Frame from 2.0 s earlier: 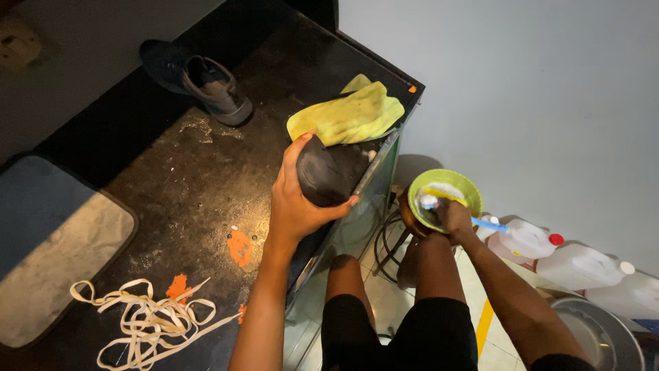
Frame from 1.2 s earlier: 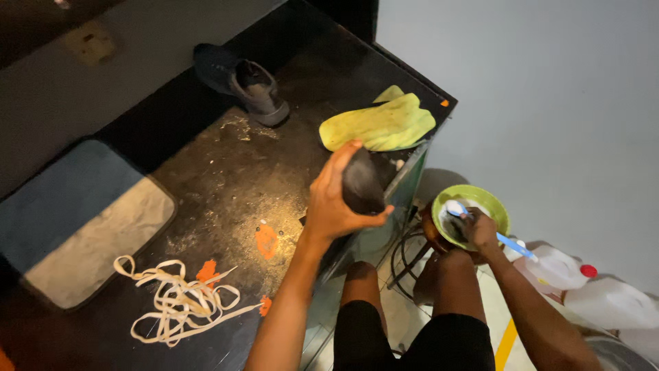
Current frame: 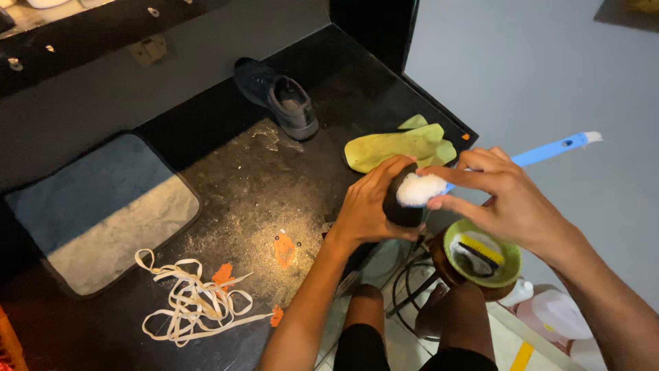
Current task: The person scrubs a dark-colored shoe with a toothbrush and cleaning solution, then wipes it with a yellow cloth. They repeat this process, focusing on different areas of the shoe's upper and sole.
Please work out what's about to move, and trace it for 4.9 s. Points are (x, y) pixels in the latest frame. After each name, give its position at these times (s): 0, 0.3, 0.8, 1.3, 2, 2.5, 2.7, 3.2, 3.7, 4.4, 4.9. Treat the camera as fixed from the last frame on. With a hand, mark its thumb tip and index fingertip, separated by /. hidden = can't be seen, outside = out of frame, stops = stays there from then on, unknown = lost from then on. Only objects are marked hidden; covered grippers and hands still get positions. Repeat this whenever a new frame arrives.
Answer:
dark lace-less shoe: (395, 206) (396, 206) (397, 205) (395, 204) (387, 200) (380, 207) (381, 207) (387, 217) (400, 235) (405, 213) (409, 200)
blue long-handled brush with white head: (505, 164) (508, 153) (516, 144) (511, 146) (481, 171) (454, 182) (453, 184) (474, 186) (487, 185) (524, 188) (527, 183)
left hand: (423, 236)/(413, 166) (420, 235)/(409, 165) (423, 233)/(407, 163) (424, 230)/(414, 160) (407, 233)/(405, 164) (404, 240)/(394, 170) (405, 241)/(396, 171) (406, 253)/(398, 177) (415, 273)/(404, 186) (430, 253)/(423, 177) (428, 246)/(421, 164)
right hand: (436, 214)/(425, 178) (435, 201)/(423, 167) (435, 191)/(427, 157) (433, 204)/(417, 169) (428, 201)/(420, 168) (409, 194)/(406, 170) (414, 192)/(412, 179) (421, 187)/(418, 161) (437, 209)/(424, 185) (444, 236)/(432, 201) (439, 231)/(434, 201)

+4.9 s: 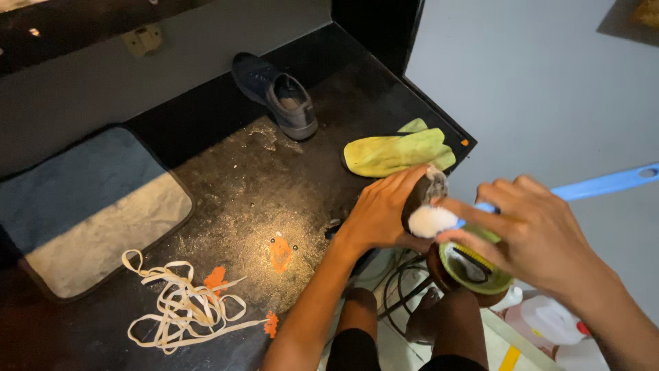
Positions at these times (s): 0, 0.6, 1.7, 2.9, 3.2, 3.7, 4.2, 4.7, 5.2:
dark lace-less shoe: (414, 208) (414, 218) (424, 231) (411, 187) (413, 185) (414, 185) (414, 200) (416, 219) (418, 231)
blue long-handled brush with white head: (541, 197) (539, 189) (534, 182) (533, 216) (528, 224) (532, 217) (533, 185) (537, 184) (516, 184)
left hand: (431, 256)/(427, 172) (430, 259)/(430, 178) (436, 275)/(435, 194) (428, 223)/(412, 150) (420, 214)/(415, 152) (430, 223)/(416, 154) (437, 232)/(421, 159) (429, 254)/(423, 176) (429, 275)/(412, 180)
right hand: (447, 242)/(442, 211) (459, 238)/(445, 203) (467, 204)/(460, 178) (451, 232)/(450, 205) (444, 235)/(443, 208) (452, 239)/(445, 205) (446, 186)/(452, 155) (453, 202)/(448, 172) (448, 203)/(437, 184)

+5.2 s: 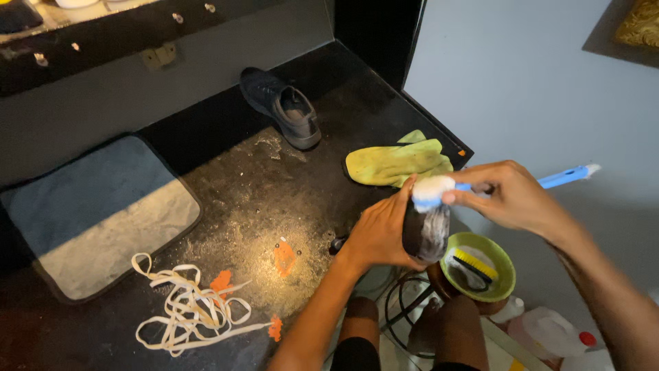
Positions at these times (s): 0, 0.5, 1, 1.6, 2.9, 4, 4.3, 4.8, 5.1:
dark lace-less shoe: (418, 233) (415, 236) (419, 228) (407, 208) (396, 195) (409, 220) (412, 221) (405, 189) (399, 190)
blue long-handled brush with white head: (509, 187) (501, 185) (533, 183) (521, 202) (500, 207) (495, 176) (503, 177) (516, 218) (511, 252)
left hand: (429, 276)/(412, 184) (425, 284)/(408, 187) (427, 269)/(420, 190) (429, 249)/(415, 175) (412, 221)/(400, 165) (421, 264)/(411, 188) (427, 264)/(413, 188) (421, 228)/(401, 161) (425, 225)/(396, 159)
right hand: (446, 205)/(435, 188) (438, 198)/(428, 184) (455, 210)/(444, 181) (456, 227)/(444, 205) (421, 246)/(415, 214) (438, 180)/(431, 166) (440, 181)/(433, 169) (452, 227)/(450, 204) (476, 235)/(477, 227)

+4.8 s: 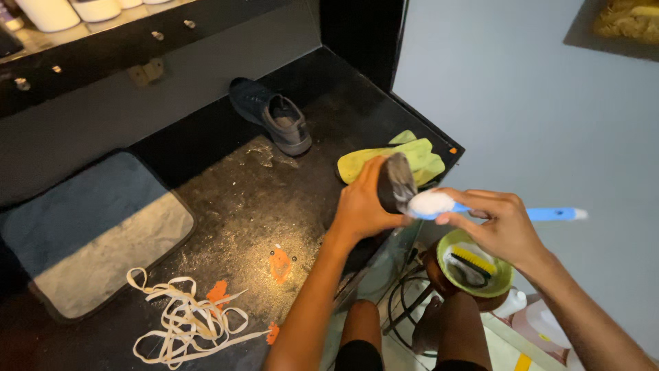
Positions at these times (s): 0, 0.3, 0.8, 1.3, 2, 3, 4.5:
dark lace-less shoe: (392, 190) (386, 191) (379, 192) (367, 195) (359, 187) (366, 198) (370, 212)
blue long-handled brush with white head: (497, 213) (503, 246) (493, 278) (492, 278) (483, 276) stops
yellow cloth with dark backing: (391, 162) (391, 162) (391, 162) (394, 164) (414, 122) (379, 162) (365, 167)
left hand: (410, 227)/(387, 162) (413, 224)/(382, 160) (406, 227)/(374, 161) (397, 223)/(358, 163) (390, 205)/(339, 159) (393, 210)/(347, 170) (380, 211)/(364, 185)
right hand: (440, 225)/(436, 203) (469, 232)/(469, 223) (468, 276)/(468, 276) (395, 177)/(393, 161) (449, 90)/(450, 94) (401, 155)/(397, 170) (359, 155)/(357, 156)

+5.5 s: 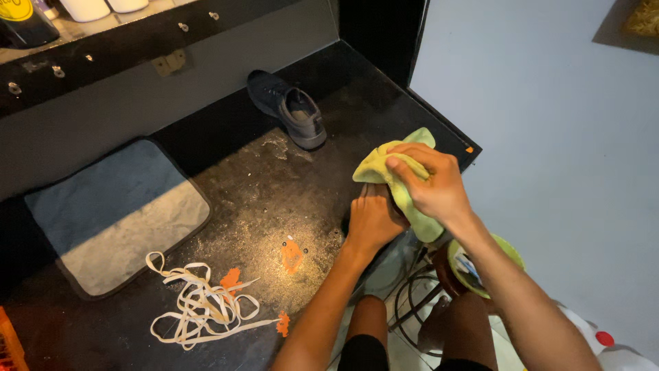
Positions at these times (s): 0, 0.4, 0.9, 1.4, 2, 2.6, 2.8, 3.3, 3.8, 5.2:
dark lace-less shoe: (392, 208) (405, 192) (406, 222) (411, 220) (409, 235) (410, 227) (409, 230) (405, 223) (407, 198) (411, 185)
yellow cloth with dark backing: (402, 180) (460, 164) (399, 204) (434, 167) (420, 206) (425, 199) (424, 202) (403, 218) (437, 165) (457, 137)
left hand: (417, 216)/(391, 214) (413, 218)/(390, 158) (401, 207)/(408, 177) (408, 233)/(406, 188) (394, 241)/(403, 207) (392, 235)/(398, 194) (390, 238)/(401, 197) (410, 240)/(401, 215) (424, 225)/(370, 161) (411, 193)/(409, 151)
right hand: (387, 165)/(397, 179) (505, 126)/(469, 153) (406, 204)/(400, 206) (464, 156)/(454, 176) (418, 223)/(423, 220) (432, 196)/(431, 224) (434, 207)/(430, 227) (397, 258)/(414, 244) (454, 159)/(461, 164) (490, 130)/(469, 123)

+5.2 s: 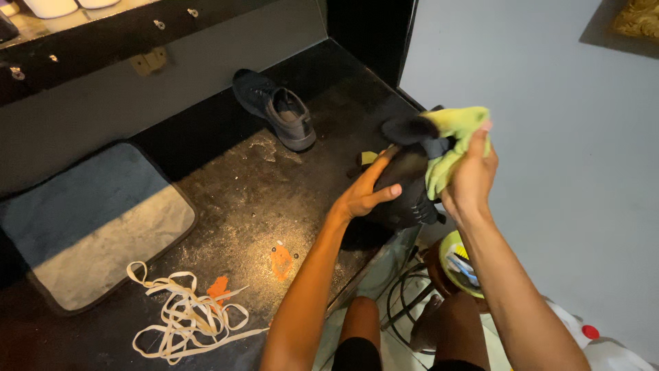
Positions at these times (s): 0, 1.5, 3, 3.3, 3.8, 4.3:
dark lace-less shoe: (404, 188) (380, 195) (373, 196) (371, 200) (354, 209) (351, 197)
yellow cloth with dark backing: (450, 139) (407, 143) (365, 181) (368, 149) (349, 166) (424, 150)
left hand: (403, 195)/(401, 153) (366, 216)/(369, 171) (363, 192)/(347, 170) (366, 200)/(364, 176) (321, 193)/(345, 174) (301, 207)/(328, 187)
right hand: (483, 132)/(462, 124) (415, 137)/(412, 149) (362, 205)/(349, 203) (361, 160)/(367, 142) (347, 200)/(347, 176) (460, 128)/(424, 132)

